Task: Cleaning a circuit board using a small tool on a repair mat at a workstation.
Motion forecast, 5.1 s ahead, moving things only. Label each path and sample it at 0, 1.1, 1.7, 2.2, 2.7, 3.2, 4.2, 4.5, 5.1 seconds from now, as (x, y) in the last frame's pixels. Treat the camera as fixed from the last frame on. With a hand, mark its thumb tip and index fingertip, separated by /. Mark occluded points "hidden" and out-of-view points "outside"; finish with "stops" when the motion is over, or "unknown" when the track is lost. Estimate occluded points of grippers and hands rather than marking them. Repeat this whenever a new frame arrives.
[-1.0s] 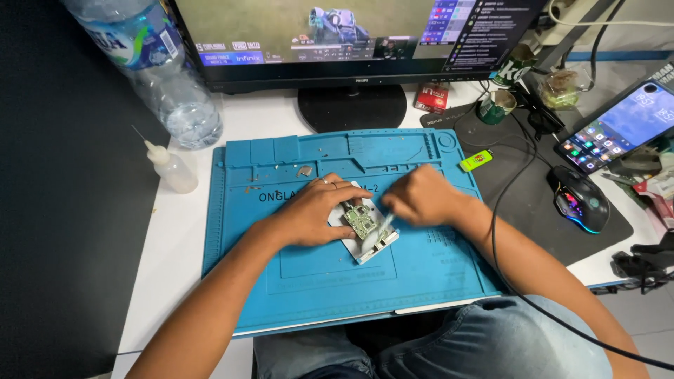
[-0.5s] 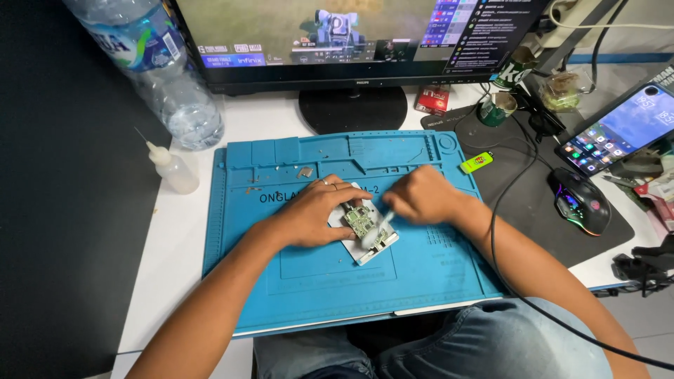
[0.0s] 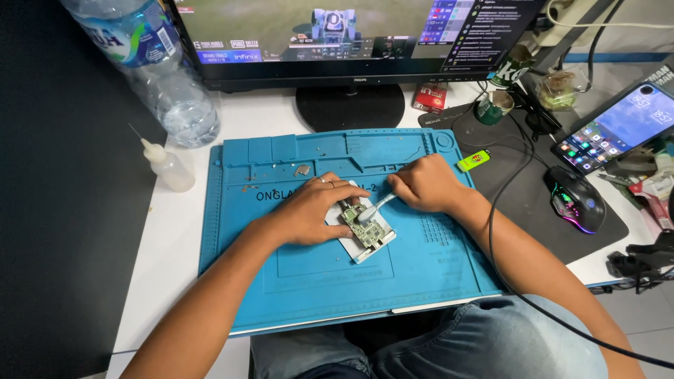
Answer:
white and pale blue toothbrush: (383, 201) (377, 192) (377, 199) (379, 203) (380, 220) (382, 196) (379, 225) (378, 212) (383, 198)
right hand: (388, 179)/(417, 190) (389, 171)/(416, 188) (385, 178)/(411, 193) (385, 179)/(412, 197) (380, 194)/(404, 207) (390, 175)/(416, 190) (377, 201)/(403, 213) (382, 187)/(406, 202) (390, 179)/(417, 189)

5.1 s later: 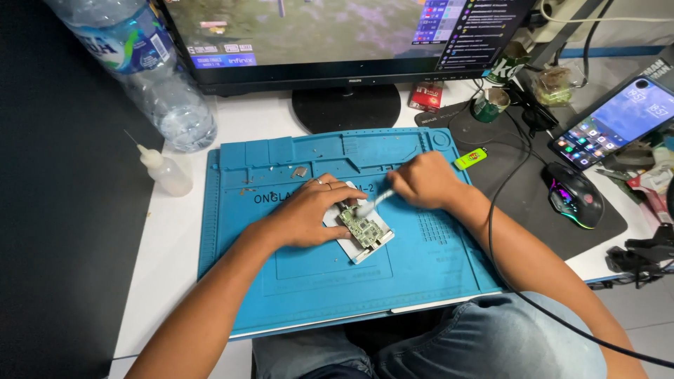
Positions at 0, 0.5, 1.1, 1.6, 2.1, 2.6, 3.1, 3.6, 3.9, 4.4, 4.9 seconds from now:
white and pale blue toothbrush: (380, 198) (379, 206) (379, 216) (381, 202) (374, 219) (377, 211) (381, 203) (379, 229) (379, 228) (382, 207) (378, 215)
right hand: (387, 179)/(414, 188) (382, 183)/(408, 197) (379, 193)/(406, 204) (385, 181)/(411, 191) (375, 194)/(403, 208) (379, 187)/(407, 200) (385, 181)/(409, 195) (375, 201)/(400, 211) (375, 201)/(400, 211) (384, 182)/(407, 194) (378, 190)/(401, 201)

